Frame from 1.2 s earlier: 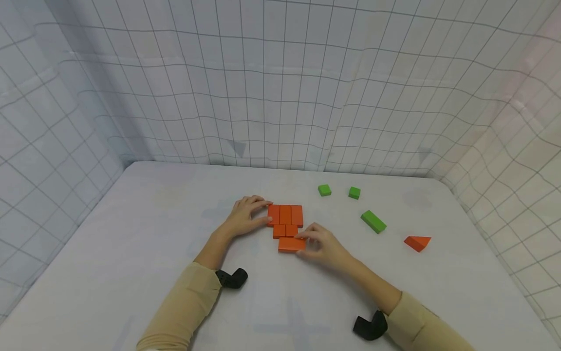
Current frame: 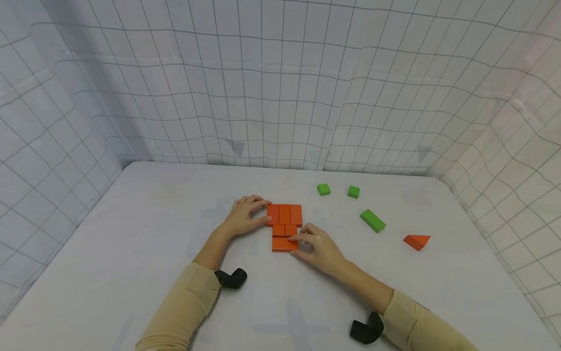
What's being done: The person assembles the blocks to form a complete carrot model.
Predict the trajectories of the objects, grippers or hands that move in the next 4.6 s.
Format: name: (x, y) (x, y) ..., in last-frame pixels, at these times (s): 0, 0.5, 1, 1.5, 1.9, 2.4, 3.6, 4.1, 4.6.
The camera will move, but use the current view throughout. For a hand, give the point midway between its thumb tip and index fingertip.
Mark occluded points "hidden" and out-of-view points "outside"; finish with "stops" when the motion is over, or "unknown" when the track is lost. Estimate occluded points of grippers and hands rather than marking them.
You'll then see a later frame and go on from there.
orange triangular block: (416, 242) (416, 242) (416, 242) (416, 242) (416, 242) (416, 242) (376, 226) (315, 237) (290, 250)
right hand: (281, 247) (281, 245) (282, 245) (289, 233) (348, 210) (400, 227) (370, 228) (308, 240) (280, 255)

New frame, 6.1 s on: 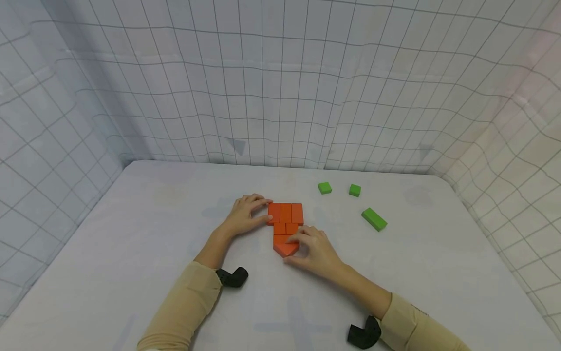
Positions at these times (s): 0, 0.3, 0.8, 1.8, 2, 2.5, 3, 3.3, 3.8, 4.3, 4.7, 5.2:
long green rectangular block: (374, 218) (374, 218) (374, 218) (374, 219) (370, 215) (322, 189) (292, 193) (287, 195) stops
right hand: (277, 252) (277, 251) (331, 210) (372, 224) (368, 218) (320, 193) (290, 193) (286, 195) (285, 193) (283, 196) (283, 198) (307, 179)

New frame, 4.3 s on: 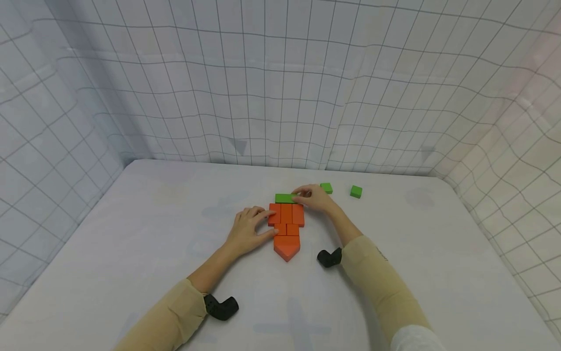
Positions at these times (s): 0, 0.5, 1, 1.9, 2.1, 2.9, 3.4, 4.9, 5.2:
small green square block: (356, 191) (356, 191) (356, 191) (357, 191) (357, 191) (334, 179) (308, 181) (300, 192) (299, 192)
right hand: (284, 197) (283, 198) (308, 180) (351, 192) (351, 192) (329, 181) (302, 183) (295, 194) (294, 194)

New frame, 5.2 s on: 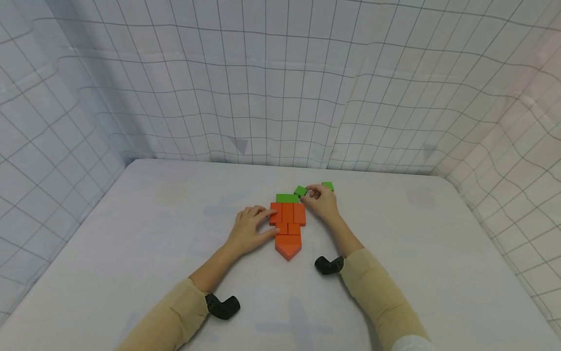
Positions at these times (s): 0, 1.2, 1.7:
right hand: (295, 193) (322, 186) unknown

